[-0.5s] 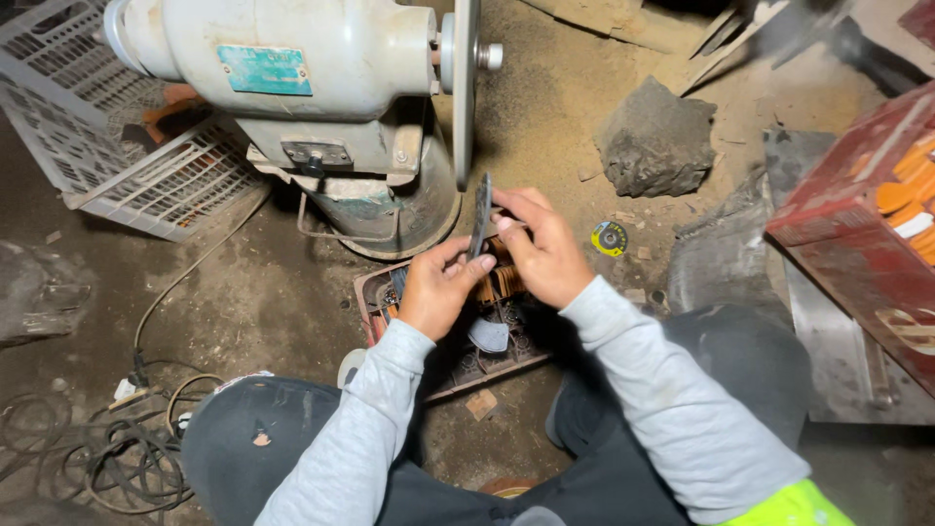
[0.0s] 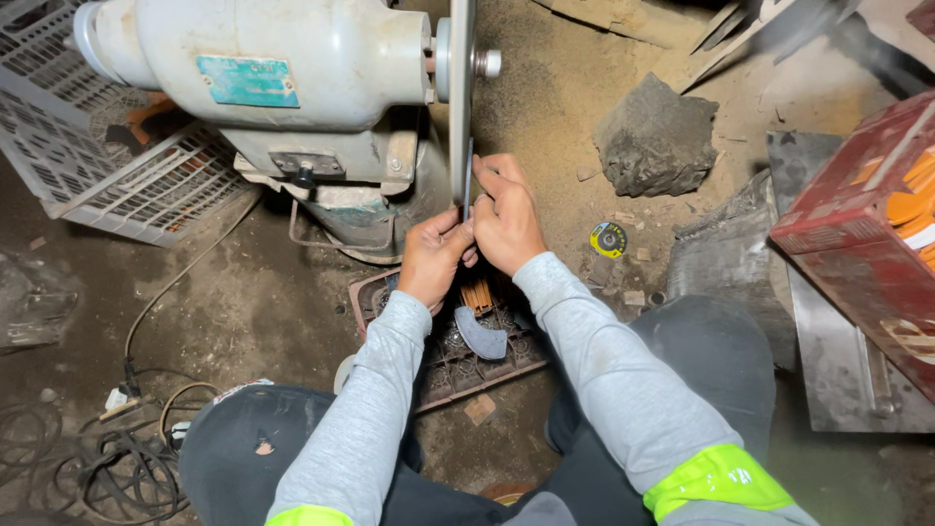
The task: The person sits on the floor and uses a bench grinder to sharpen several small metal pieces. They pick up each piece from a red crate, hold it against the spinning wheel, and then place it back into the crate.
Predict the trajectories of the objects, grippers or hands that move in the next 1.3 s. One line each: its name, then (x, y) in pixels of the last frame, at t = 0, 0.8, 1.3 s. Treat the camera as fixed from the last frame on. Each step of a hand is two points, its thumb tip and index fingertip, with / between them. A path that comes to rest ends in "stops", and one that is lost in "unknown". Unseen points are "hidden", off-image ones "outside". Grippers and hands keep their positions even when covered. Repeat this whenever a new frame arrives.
thin curved gray metal piece: (469, 183) (471, 193) (466, 212)
left hand: (475, 223)/(484, 217) (481, 244)/(483, 229) (473, 261)/(479, 247)
right hand: (490, 198)/(475, 163) (493, 215)/(477, 178) (488, 240)/(468, 200)

